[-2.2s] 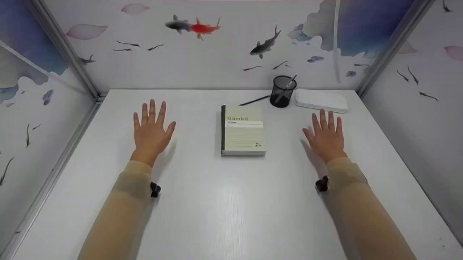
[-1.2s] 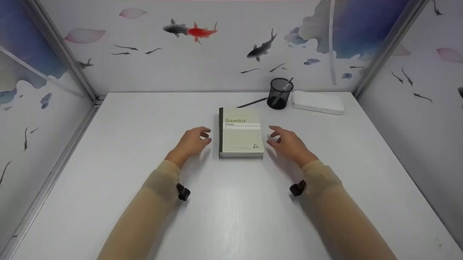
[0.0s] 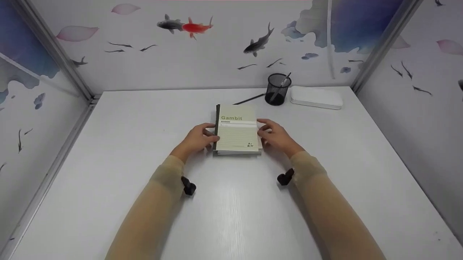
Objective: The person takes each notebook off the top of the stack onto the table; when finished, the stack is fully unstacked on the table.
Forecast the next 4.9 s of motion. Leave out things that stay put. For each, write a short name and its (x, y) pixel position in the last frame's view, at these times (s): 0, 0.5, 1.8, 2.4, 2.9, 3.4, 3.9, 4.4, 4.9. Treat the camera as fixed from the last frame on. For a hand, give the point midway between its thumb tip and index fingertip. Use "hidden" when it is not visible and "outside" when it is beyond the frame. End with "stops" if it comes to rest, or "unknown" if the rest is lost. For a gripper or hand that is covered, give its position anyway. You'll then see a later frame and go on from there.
beige Gambit notebook with black spine: (237, 127) (235, 127) (207, 124) (172, 121) (145, 126) (128, 131) stops
left hand: (221, 132) (220, 134) (190, 132) (157, 130) (130, 134) (110, 140) (106, 143) (113, 142) (162, 131)

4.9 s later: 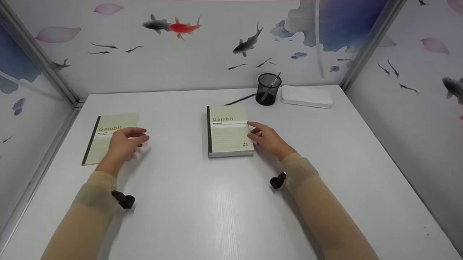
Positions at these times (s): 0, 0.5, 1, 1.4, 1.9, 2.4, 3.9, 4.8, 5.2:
beige Gambit notebook with black spine: (230, 129) (230, 129) (230, 129) (230, 128) (229, 128) (230, 129) (215, 129) (167, 130) (166, 133)
left hand: (151, 135) (194, 140) (213, 137) (215, 134) (214, 135) (214, 136) (198, 135) (152, 139) (151, 140)

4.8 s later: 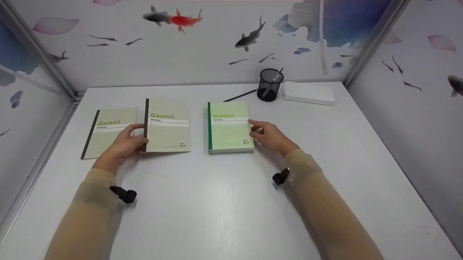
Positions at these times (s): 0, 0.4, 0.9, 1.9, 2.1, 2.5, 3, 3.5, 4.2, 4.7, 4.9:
green Gambit notebook: (230, 125) (230, 125) (230, 125) (230, 125) (230, 125) (230, 125) (232, 125) (234, 126) (239, 126) (258, 124) (270, 123)
left hand: (151, 134) (151, 135) (152, 140) (189, 135) (205, 135) (212, 134) stops
right hand: (252, 128) (252, 128) (252, 128) (252, 128) (252, 128) (252, 124) (253, 126) (254, 127) (261, 126) (280, 125) (291, 125)

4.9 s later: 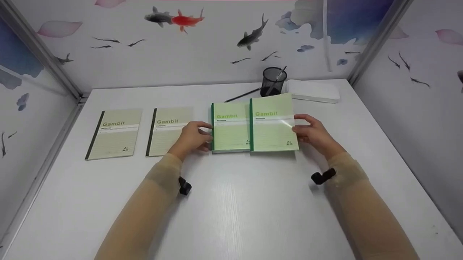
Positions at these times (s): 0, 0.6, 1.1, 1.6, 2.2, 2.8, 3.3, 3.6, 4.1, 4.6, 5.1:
green Gambit notebook: (273, 123) (290, 125) (289, 128) (287, 129) stops
green Gambit notebook: (233, 126) (233, 126) (233, 126) (233, 126) (233, 126) (233, 126) (229, 126) (230, 125) (233, 126) (240, 125) (249, 124)
right hand: (295, 124) (311, 124) (308, 127) (308, 130) (285, 129) (260, 124) (253, 125) (254, 125) (254, 125) (261, 122) (270, 121)

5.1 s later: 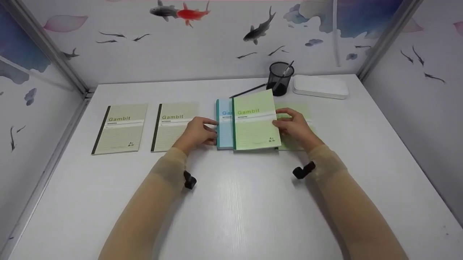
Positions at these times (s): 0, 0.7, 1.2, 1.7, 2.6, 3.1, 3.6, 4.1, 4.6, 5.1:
green Gambit notebook: (255, 121) (283, 120) (310, 118) (335, 118) (343, 122) (341, 126) stops
right hand: (276, 117) (305, 118) (333, 117) (354, 116) (363, 116) (362, 125) (350, 122) (300, 122) (273, 119) (260, 117)

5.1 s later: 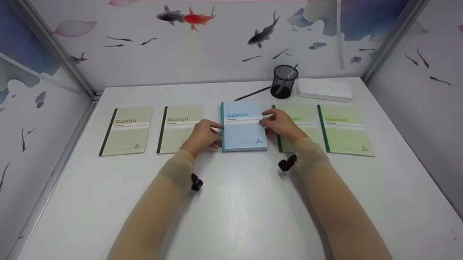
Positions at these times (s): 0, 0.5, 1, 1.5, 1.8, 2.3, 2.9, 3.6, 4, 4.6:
blue Gambit notebook: (244, 125) (244, 125) (247, 126) (249, 126) (252, 130) (255, 142) (249, 171) (253, 188) stops
right hand: (264, 120) (264, 122) (267, 122) (270, 121) (274, 123) (277, 134) (272, 159) (276, 178) (276, 182) (272, 169)

